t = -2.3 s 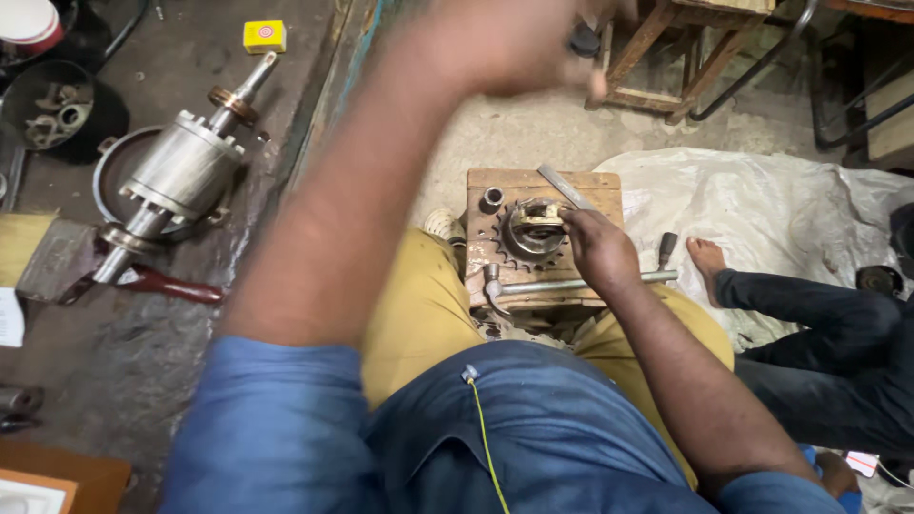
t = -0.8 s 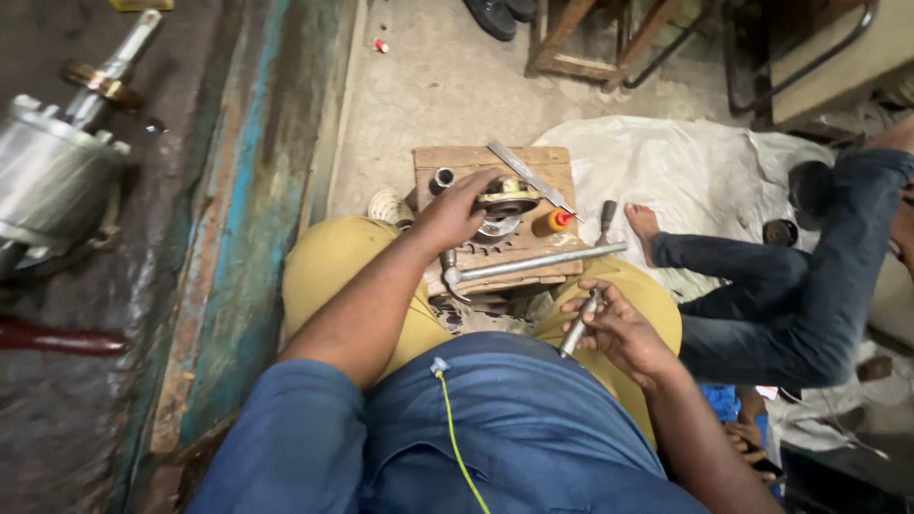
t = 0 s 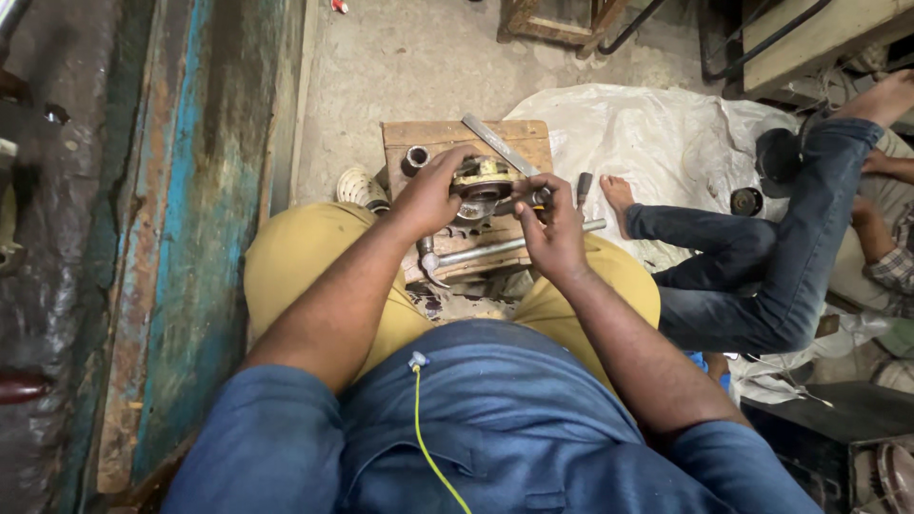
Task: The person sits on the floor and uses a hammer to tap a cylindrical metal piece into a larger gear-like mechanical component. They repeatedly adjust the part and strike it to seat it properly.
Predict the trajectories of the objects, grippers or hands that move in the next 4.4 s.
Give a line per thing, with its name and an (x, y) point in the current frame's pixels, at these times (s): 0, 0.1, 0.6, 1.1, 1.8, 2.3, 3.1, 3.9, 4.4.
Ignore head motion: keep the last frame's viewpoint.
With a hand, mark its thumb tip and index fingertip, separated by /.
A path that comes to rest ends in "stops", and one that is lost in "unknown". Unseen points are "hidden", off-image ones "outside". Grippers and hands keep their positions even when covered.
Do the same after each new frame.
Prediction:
steel-handled claw hammer: (503, 246) (503, 246) (503, 246) (503, 246) (503, 246) (503, 246) (503, 246) (517, 257) (575, 283)
short cylindrical steel rod: (523, 198) (527, 202) hidden hidden hidden hidden (493, 177) stops
round brass-toned metal housing: (484, 180) (485, 179) (475, 173) (477, 174) (486, 171) (478, 169) (488, 167) stops
left hand: (458, 199)/(471, 145) (456, 198)/(470, 145) (456, 191)/(465, 142) (457, 193)/(466, 136) (470, 192)/(487, 132) (484, 186)/(481, 143) (496, 191)/(495, 165) stops
right hand: (520, 204)/(533, 177) (525, 198)/(539, 171) (508, 179)/(513, 154) (506, 179)/(500, 160) (516, 163)/(524, 131) (487, 175)/(493, 144) (505, 214)/(513, 189) (496, 264)/(493, 246) (575, 299)/(582, 284)

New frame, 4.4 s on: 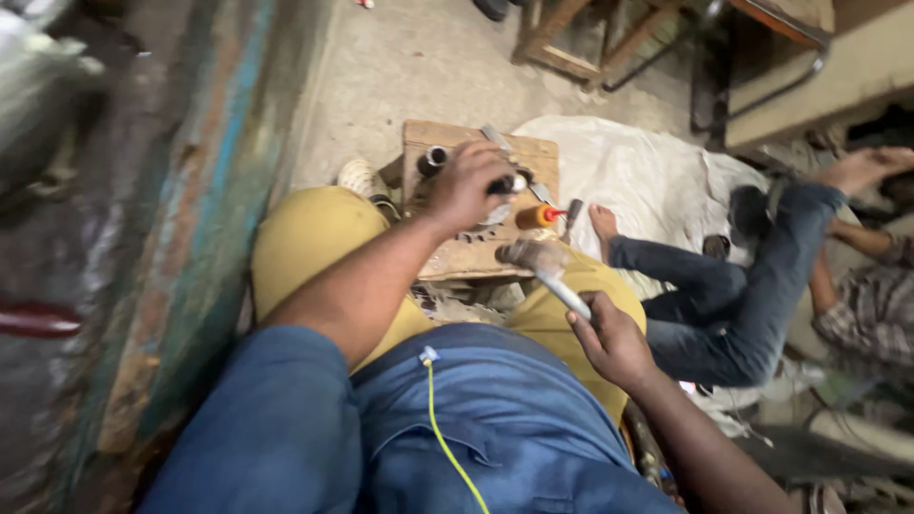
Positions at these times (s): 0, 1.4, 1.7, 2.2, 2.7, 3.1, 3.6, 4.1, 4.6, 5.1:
steel-handled claw hammer: (573, 300) (602, 292) (590, 293) (596, 262) (600, 286) (585, 285) (586, 261) (581, 307) (568, 311) (566, 310)
short cylindrical steel rod: (508, 184) (513, 175) (505, 174) (506, 175) (509, 176) (509, 175) (507, 177) (504, 178) (485, 169) (470, 158)
left hand: (508, 200)/(511, 173) (500, 194)/(514, 165) (502, 195)/(510, 164) (494, 193)/(508, 165) (498, 196)/(508, 172) (494, 192)/(506, 169) (497, 195)/(515, 169) (493, 195)/(505, 169) (494, 191)/(491, 166) (489, 175)/(486, 158)
right hand: (571, 315)/(579, 302) (596, 312)/(612, 275) (585, 312)/(596, 273) (587, 280)/(597, 245) (596, 305)/(603, 268) (581, 303)/(589, 267) (588, 276)/(600, 239) (582, 318)/(585, 285) (568, 320)/(570, 288) (568, 318)/(569, 289)

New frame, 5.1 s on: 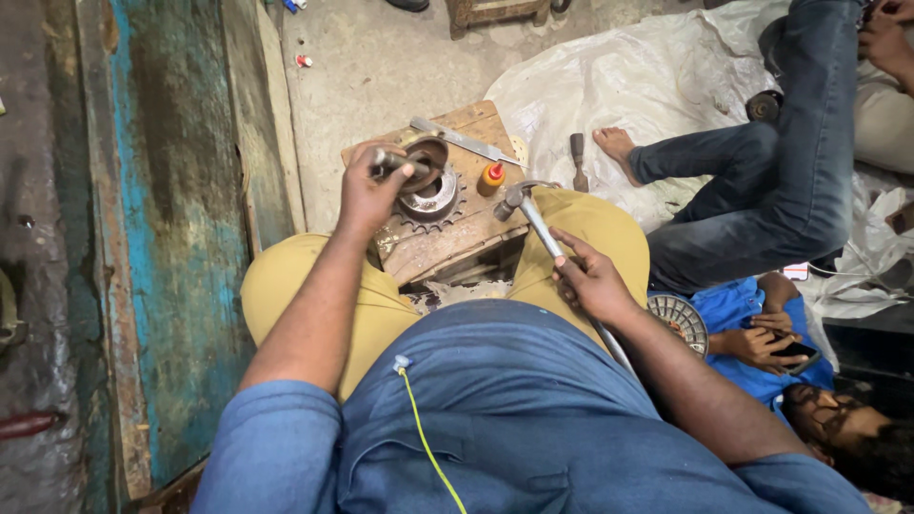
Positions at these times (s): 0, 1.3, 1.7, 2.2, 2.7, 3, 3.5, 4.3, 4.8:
steel-handled claw hammer: (556, 254) (553, 256) (552, 255) (552, 254) (548, 267) (530, 234) (556, 239) (538, 242) (557, 192)
short cylindrical steel rod: (387, 160) (404, 171) (414, 172) (421, 174) (427, 172) (429, 172) (427, 169) (434, 166) (439, 169)
left hand: (412, 167)/(401, 153) (421, 186)/(412, 165) (422, 186)/(419, 162) (424, 189)/(425, 164) (430, 184)/(430, 161) stops
right hand: (557, 261)/(552, 232) (554, 265)/(548, 234) (554, 265)/(547, 234) (553, 266)/(548, 236) (545, 275)/(538, 244) (544, 259)/(532, 229) (559, 260)/(554, 228) (544, 259)/(532, 229) (560, 221)/(557, 190)

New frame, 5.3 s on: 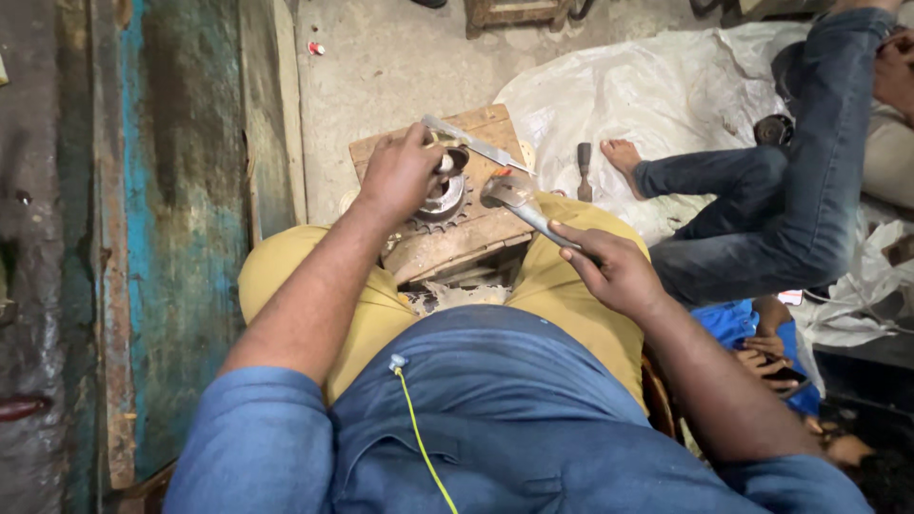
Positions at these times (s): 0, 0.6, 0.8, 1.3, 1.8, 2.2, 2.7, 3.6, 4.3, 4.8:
steel-handled claw hammer: (560, 238) (565, 268) (564, 268) (567, 234) (589, 209) (585, 251) (563, 251) (568, 274) (572, 276) (565, 272)
short cylindrical steel rod: (443, 164) (453, 161) (452, 161) (451, 165) (448, 172) (429, 157) (420, 175) (415, 178) (419, 173) (431, 168)
left hand: (433, 180)/(436, 161) (439, 174)/(441, 157) (439, 173)/(442, 158) (439, 179)/(449, 154) (437, 184)/(448, 159) (438, 176)/(436, 145) (433, 188)/(427, 163) (420, 193)/(421, 168) (418, 188)/(425, 158) (431, 185)/(432, 156)
right hand: (564, 255)/(554, 225) (562, 282)/(555, 256) (563, 284)/(555, 257) (575, 250)/(573, 222) (595, 230)/(602, 200) (588, 265)/(589, 236) (563, 265)/(563, 233) (557, 282)/(552, 256) stops

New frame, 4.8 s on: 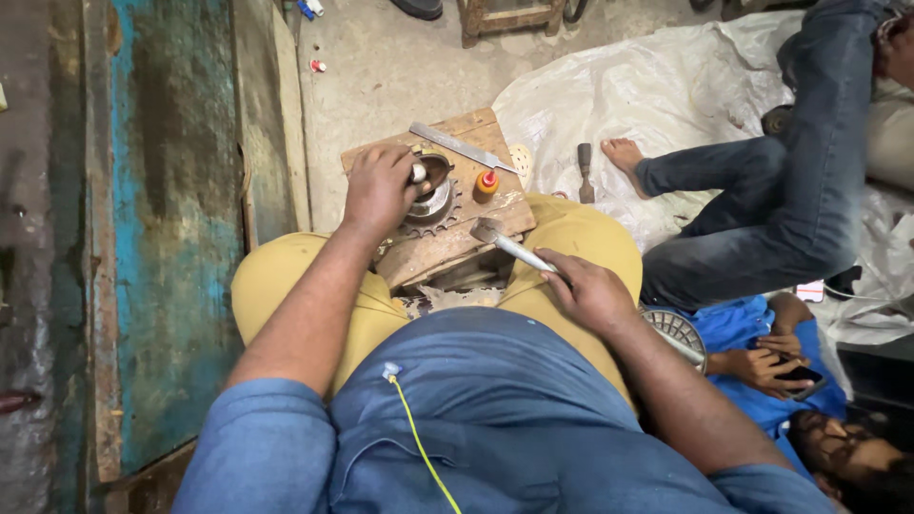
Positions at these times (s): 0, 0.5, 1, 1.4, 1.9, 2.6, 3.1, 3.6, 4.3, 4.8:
steel-handled claw hammer: (551, 270) (549, 264) (548, 207) (558, 228) (572, 282) (570, 287) (570, 288) (571, 287) stops
short cylindrical steel rod: (416, 173) (421, 175) (426, 174) (424, 175) (397, 172) (420, 160) (436, 160) (406, 155) (416, 168) (416, 169)
right hand: (543, 277)/(538, 252) (545, 273)/(542, 247) (540, 233)/(533, 212) (567, 247)/(562, 214) (563, 290)/(560, 261) (553, 298)/(552, 262) stops

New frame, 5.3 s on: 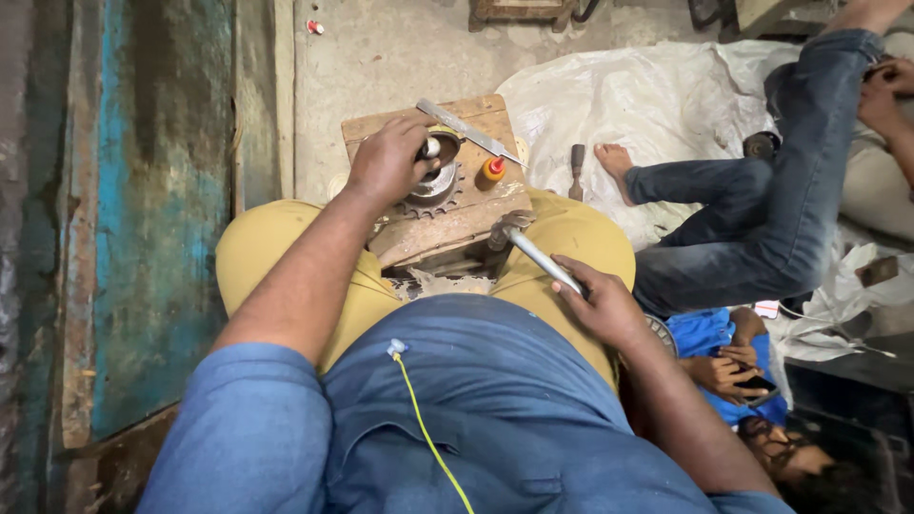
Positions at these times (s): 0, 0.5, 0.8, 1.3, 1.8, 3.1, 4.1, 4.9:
steel-handled claw hammer: (561, 277) (544, 242) (522, 206) (525, 196) (570, 277) (562, 275) (560, 272) (538, 236)
short cylindrical steel rod: (430, 148) (427, 148) (425, 148) (427, 150) (408, 141) (370, 237) (390, 230) (388, 225)
left hand: (431, 163)/(427, 138) (432, 162)/(436, 126) (433, 162)/(436, 127) (434, 163)/(438, 128) (420, 165)/(424, 119) (390, 218)/(384, 223) (393, 209)/(376, 198) (397, 131)/(393, 138)
right hand: (554, 288)/(556, 257) (543, 259)/(544, 223) (521, 224)/(522, 185) (533, 217)/(532, 181) (565, 289)/(566, 259) (559, 286)/(563, 261) (559, 284)/(562, 259) (518, 255)/(503, 235)

